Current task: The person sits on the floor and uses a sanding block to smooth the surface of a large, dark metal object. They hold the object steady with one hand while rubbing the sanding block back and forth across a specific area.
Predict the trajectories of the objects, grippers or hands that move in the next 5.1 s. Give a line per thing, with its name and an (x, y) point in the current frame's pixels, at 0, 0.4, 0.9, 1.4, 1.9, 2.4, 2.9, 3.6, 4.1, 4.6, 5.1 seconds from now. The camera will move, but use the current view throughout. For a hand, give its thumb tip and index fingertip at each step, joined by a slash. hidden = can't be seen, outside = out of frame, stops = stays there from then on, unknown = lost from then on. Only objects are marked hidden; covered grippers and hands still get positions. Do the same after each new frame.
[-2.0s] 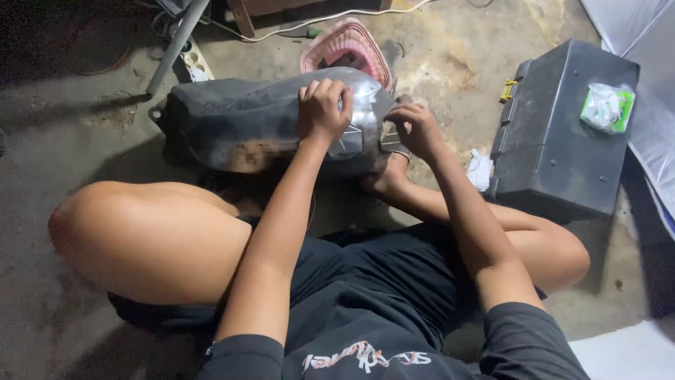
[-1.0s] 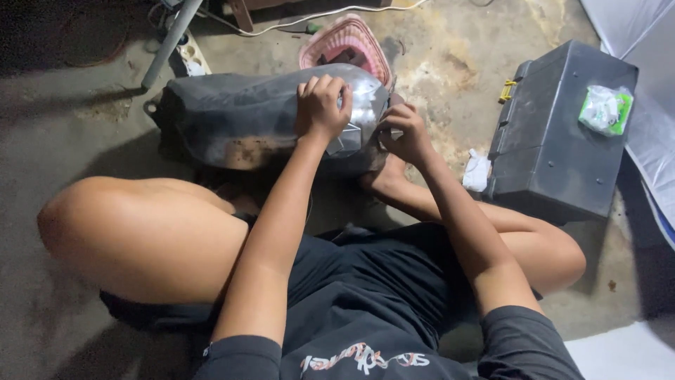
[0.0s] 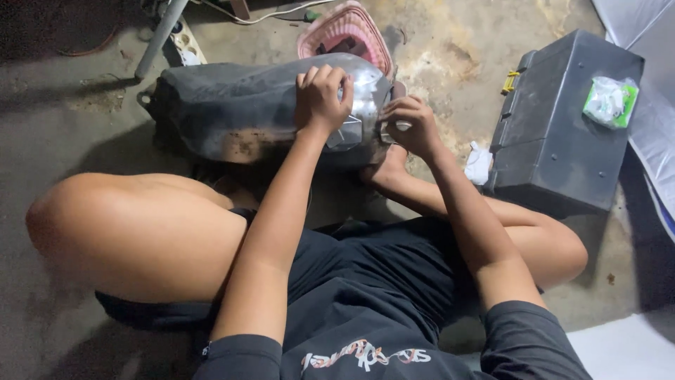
small dark sanding piece: (383, 118) (387, 111) (390, 112) (390, 112) (392, 113) (390, 112) (389, 116) (421, 92) (391, 113) stops
right hand: (389, 128)/(381, 122) (394, 121)/(384, 115) (399, 119)/(389, 112) (395, 116)/(387, 111) (399, 118)/(392, 113) (398, 120)/(389, 115) (399, 124)/(387, 120) (426, 96)/(423, 87) (402, 126)/(389, 113) (410, 114)/(392, 108) (405, 115)/(390, 110)

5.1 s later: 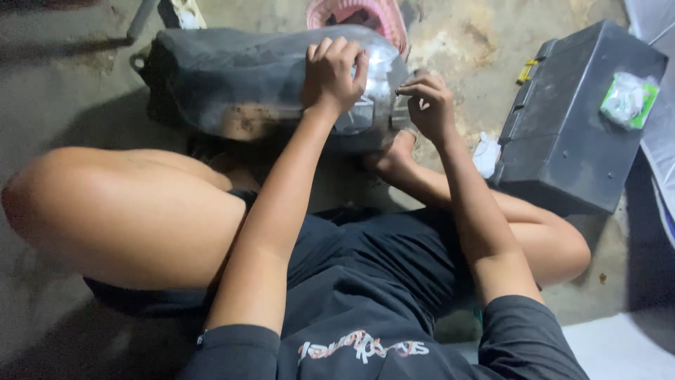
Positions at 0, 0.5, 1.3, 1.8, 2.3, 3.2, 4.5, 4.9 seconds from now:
small dark sanding piece: (401, 92) (396, 96) (392, 95) (392, 93) (390, 91) (397, 78) (382, 91) (376, 96)
left hand: (364, 52)/(357, 59) (361, 52)/(352, 63) (358, 56)/(349, 63) (354, 59)/(345, 65) (351, 55)/(343, 61) (355, 50)/(347, 54) (342, 57)/(334, 60) (342, 57)/(334, 59)
right hand: (413, 100)/(399, 92) (405, 99)/(395, 97) (397, 93)/(389, 97) (397, 97)/(389, 95) (394, 97)/(387, 93) (399, 90)/(394, 85) (391, 94)/(379, 94) (379, 103)/(370, 104)

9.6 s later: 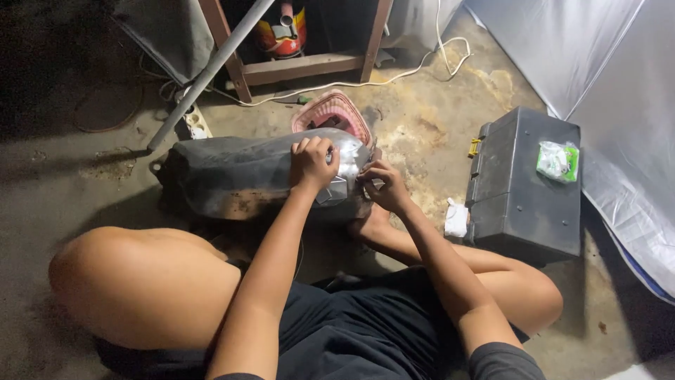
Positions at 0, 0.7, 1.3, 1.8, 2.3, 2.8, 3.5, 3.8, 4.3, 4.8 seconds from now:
small dark sanding piece: (362, 176) (369, 169) (371, 168) (370, 167) (386, 160) (365, 173) (384, 171) (380, 164) (375, 163) (373, 160)
right hand: (366, 183)/(361, 180) (374, 174)/(367, 172) (375, 172)/(368, 172) (374, 172)/(368, 172) (392, 170)/(382, 160) (372, 174)/(359, 175) (388, 176)/(380, 169) (387, 173)/(373, 163) (382, 170)/(369, 163) (379, 165)/(370, 160)

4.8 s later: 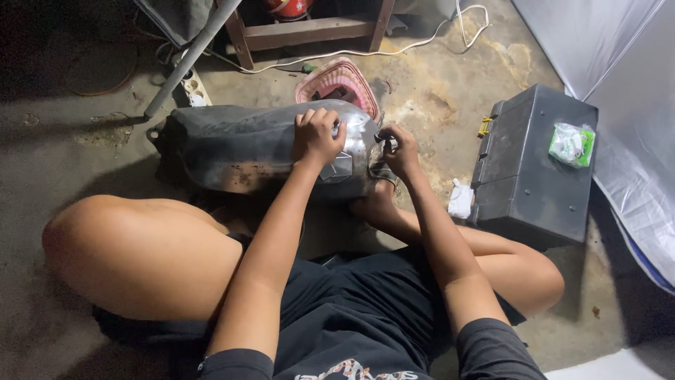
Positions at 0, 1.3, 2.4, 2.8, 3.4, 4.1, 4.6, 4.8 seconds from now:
small dark sanding piece: (381, 136) (381, 142) (377, 142) (377, 143) (375, 147) stops
right hand: (387, 142)/(377, 136) (385, 147)/(374, 145) (382, 145)/(371, 149) (383, 146)/(371, 148) (382, 153)/(374, 153) (381, 159)/(377, 158) (384, 151)/(381, 154) (381, 155)/(377, 158)

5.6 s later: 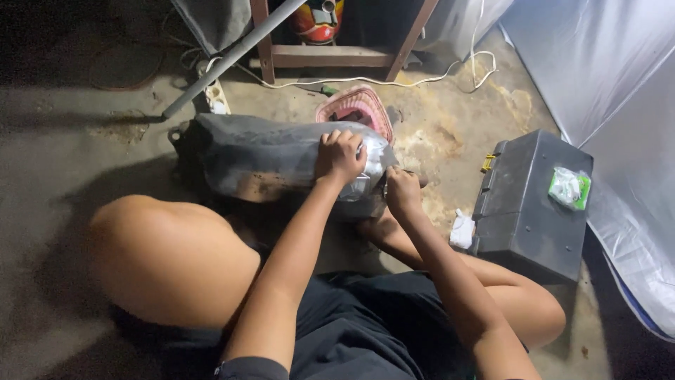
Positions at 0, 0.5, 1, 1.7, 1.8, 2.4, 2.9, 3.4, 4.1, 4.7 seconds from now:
small dark sanding piece: (387, 173) (390, 167) (388, 171) (385, 172) (380, 176) (403, 179) (392, 173) (397, 166) (385, 172) (410, 163)
right hand: (392, 183)/(388, 175) (397, 181)/(394, 168) (392, 186)/(386, 176) (388, 187)/(386, 181) (384, 187)/(382, 184) (410, 193)/(405, 174) (400, 178)/(386, 172) (404, 178)/(393, 167) (394, 176)/(381, 177) (412, 170)/(406, 156)

